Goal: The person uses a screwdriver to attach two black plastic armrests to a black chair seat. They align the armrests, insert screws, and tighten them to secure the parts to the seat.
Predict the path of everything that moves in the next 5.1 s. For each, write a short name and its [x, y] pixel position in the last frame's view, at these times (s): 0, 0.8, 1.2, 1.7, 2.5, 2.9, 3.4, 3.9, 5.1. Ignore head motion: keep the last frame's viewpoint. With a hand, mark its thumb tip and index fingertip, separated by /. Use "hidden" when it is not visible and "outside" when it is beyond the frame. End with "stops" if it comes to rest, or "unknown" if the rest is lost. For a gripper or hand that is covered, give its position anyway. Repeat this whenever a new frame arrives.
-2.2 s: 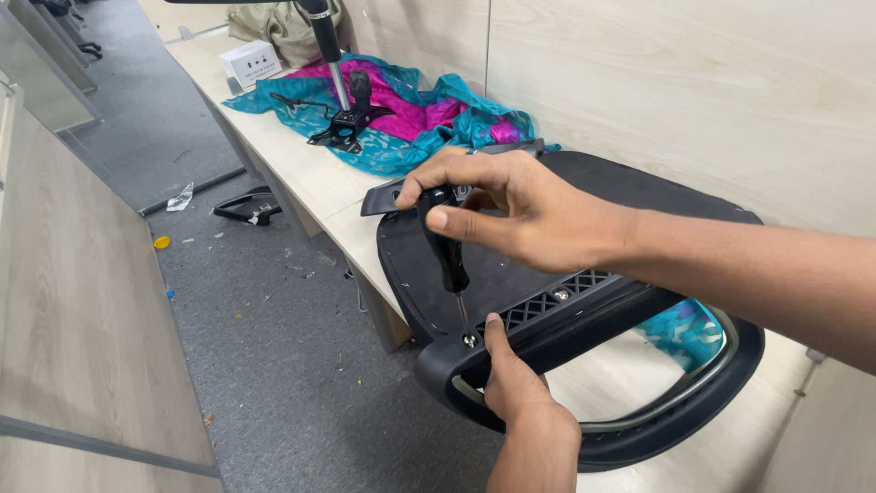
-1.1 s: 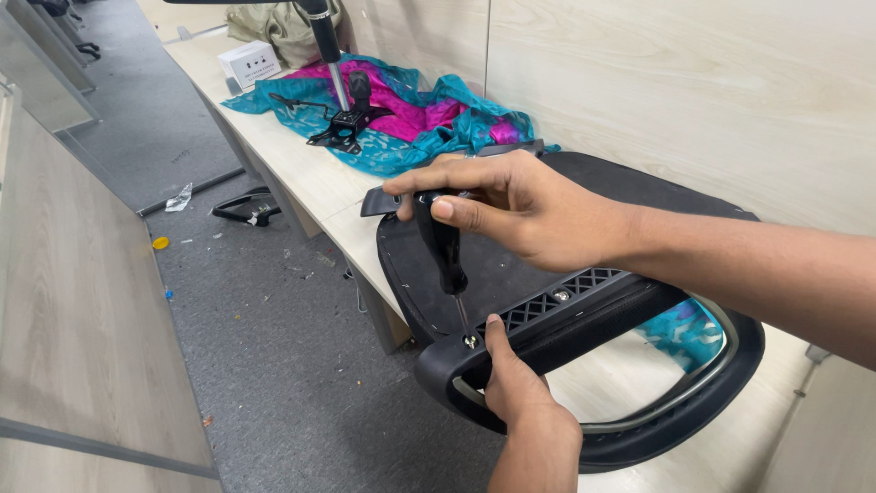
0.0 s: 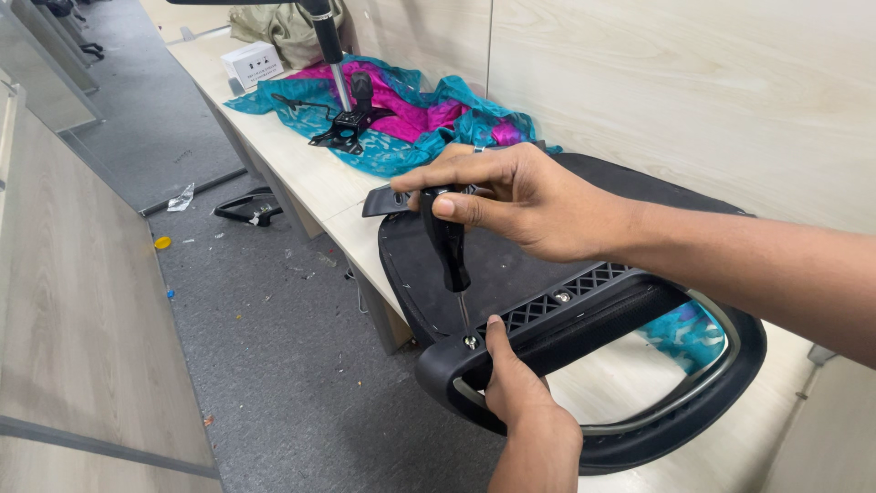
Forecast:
left hand: [491, 320]/[529, 338] [493, 320]/[531, 340] [491, 318]/[528, 336] [490, 316]/[527, 332] [488, 314]/[525, 329] [491, 315]/[524, 329] [488, 314]/[519, 327] [493, 310]/[514, 340] [444, 322]/[453, 356]
right hand: [439, 215]/[392, 192] [439, 202]/[393, 182] [441, 211]/[393, 189] [443, 211]/[395, 179] [436, 216]/[393, 188] [432, 225]/[384, 174] [441, 206]/[398, 196] [428, 205]/[393, 184] [439, 209]/[395, 181]

